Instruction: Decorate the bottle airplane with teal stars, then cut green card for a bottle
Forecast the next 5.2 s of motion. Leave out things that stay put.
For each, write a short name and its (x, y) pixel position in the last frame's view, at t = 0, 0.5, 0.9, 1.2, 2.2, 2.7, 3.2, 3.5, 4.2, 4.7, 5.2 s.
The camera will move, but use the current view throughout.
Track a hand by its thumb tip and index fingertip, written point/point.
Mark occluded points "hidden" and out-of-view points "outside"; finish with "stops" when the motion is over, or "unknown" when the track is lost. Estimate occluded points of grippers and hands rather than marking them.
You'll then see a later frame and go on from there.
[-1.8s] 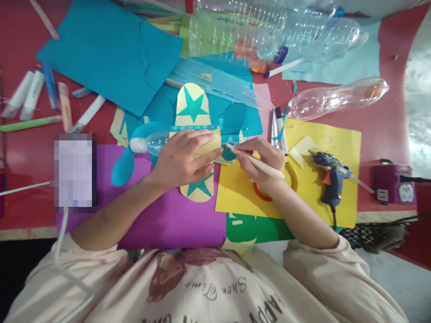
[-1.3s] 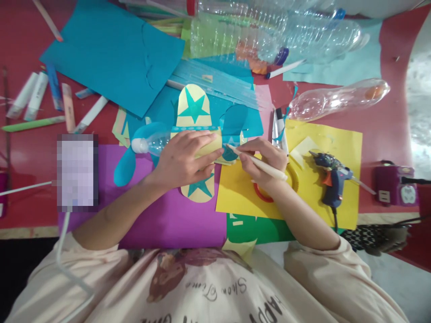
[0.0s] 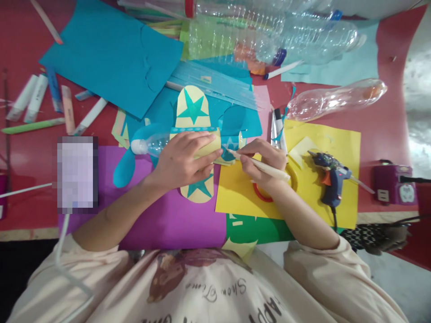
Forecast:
cream paint marker: (262, 166) (263, 166) (264, 165) (264, 165) (266, 166) (269, 166) (269, 165) (266, 167) (270, 167) (277, 164) (256, 162)
right hand: (241, 154)/(237, 159) (242, 154)/(238, 159) (242, 152)/(239, 158) (242, 153)/(239, 159) (245, 153)/(242, 160) (246, 151)/(243, 159) (247, 152)/(244, 158) (246, 154)/(243, 162) (249, 153)/(245, 161) (253, 151)/(248, 155) (238, 153)/(235, 154)

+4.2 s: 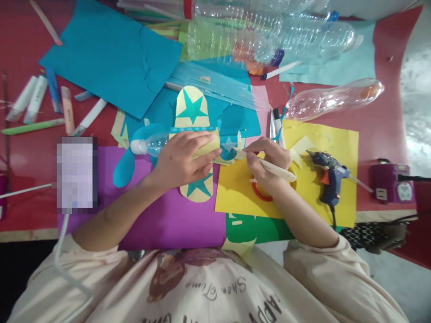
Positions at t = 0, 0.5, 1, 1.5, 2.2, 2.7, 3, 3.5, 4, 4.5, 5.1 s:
cream paint marker: (269, 166) (275, 163) (255, 161) (252, 166) (253, 166) (253, 166) (256, 165) (256, 167) (262, 163) stops
right hand: (248, 152)/(244, 160) (252, 150)/(247, 154) (237, 153)/(234, 153) (234, 156)/(230, 159) (235, 155)/(232, 159) (235, 154)/(234, 159) (237, 153)/(236, 158) (239, 154)/(237, 159) (243, 151)/(243, 157) stops

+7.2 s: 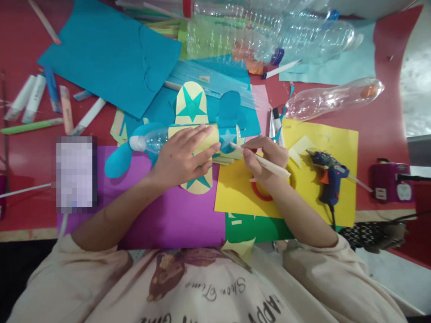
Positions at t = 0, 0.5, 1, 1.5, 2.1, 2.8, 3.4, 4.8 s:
bottle airplane with star wings: (193, 140) (193, 140) (195, 141) (202, 133) (216, 120) stops
cream paint marker: (264, 162) (272, 161) (250, 147) (259, 152) (276, 159) (248, 149) (246, 153) (212, 152)
clear marker cap: hidden hidden hidden hidden (148, 127) (207, 151) (210, 154) hidden
left hand: (208, 161)/(223, 148) (208, 161)/(223, 149) (210, 163)/(223, 152) (156, 124)/(163, 120) (156, 129)/(151, 118) (209, 147)/(194, 147) (214, 156)/(196, 154) (191, 144)/(188, 145)
right hand: (243, 149)/(242, 156) (253, 149)/(242, 144) (226, 157)/(238, 129) unknown

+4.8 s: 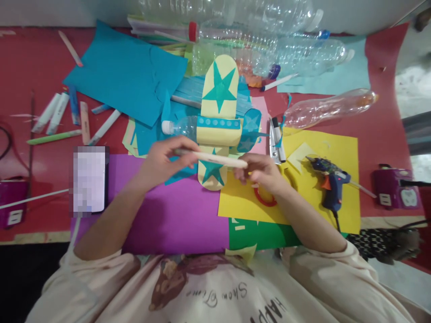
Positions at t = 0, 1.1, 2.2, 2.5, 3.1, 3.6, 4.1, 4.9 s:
bottle airplane with star wings: (219, 130) (302, 66) (283, 96) stops
cream paint marker: (215, 159) (119, 131) stops
light green card sheet: (235, 157) (235, 157) (235, 157) (235, 157) (213, 155) (213, 155) (215, 155) (222, 174)
left hand: (197, 152)/(194, 153) (184, 171)/(185, 155) (185, 158)/(186, 135) (185, 159)/(183, 134) (184, 156)/(182, 134) (183, 154)/(182, 136) (183, 153)/(185, 137) (185, 166)/(184, 143)
right hand: (251, 170)/(240, 174) (264, 124)/(271, 98) (228, 164)/(222, 154) (229, 163)/(223, 154) (235, 156)/(228, 157) (237, 157)/(236, 163) (238, 155)/(240, 160) (254, 203)/(249, 209)

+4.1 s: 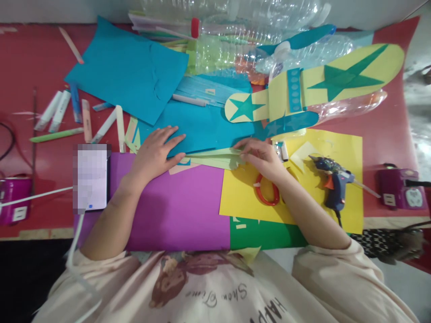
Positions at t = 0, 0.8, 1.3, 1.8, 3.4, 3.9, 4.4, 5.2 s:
light green card sheet: (217, 153) (224, 172) (229, 238) (226, 184) (201, 162) stops
left hand: (184, 152)/(186, 136) (187, 165)/(186, 142) (172, 263)/(207, 218) (164, 185)/(167, 182) unknown
right hand: (240, 154)/(242, 159) (256, 202)/(250, 208) (286, 202)/(287, 205) (300, 156)/(297, 153) (267, 255)/(264, 262) (274, 271)/(276, 287) (266, 220)/(259, 222) (267, 210)/(258, 211)

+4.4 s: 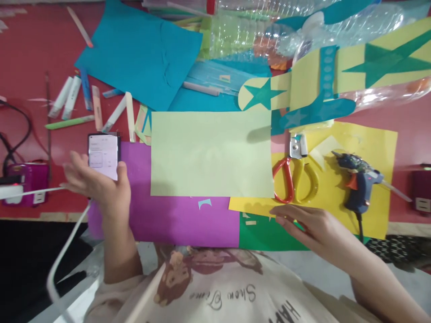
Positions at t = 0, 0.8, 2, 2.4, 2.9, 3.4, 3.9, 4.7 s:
light green card sheet: (211, 153) (211, 153) (211, 153) (211, 153) (205, 145) (206, 144) (210, 145) (208, 148)
smartphone with white cable: (104, 163) (103, 164) (95, 162) (92, 153) stops
left hand: (128, 161)/(72, 152) (113, 174)/(66, 157) (123, 181)/(44, 178) (156, 168)/(127, 143) (208, 197)/(213, 173) (210, 192)/(215, 171) (211, 188)/(215, 172) (205, 184)/(214, 183)
right hand: (279, 217)/(270, 218) (281, 207)/(270, 208) (277, 200)/(269, 199) (243, 198)/(240, 176) (237, 188)/(233, 167) (255, 185)/(260, 155) (241, 185)/(239, 171) (242, 199)/(227, 191)

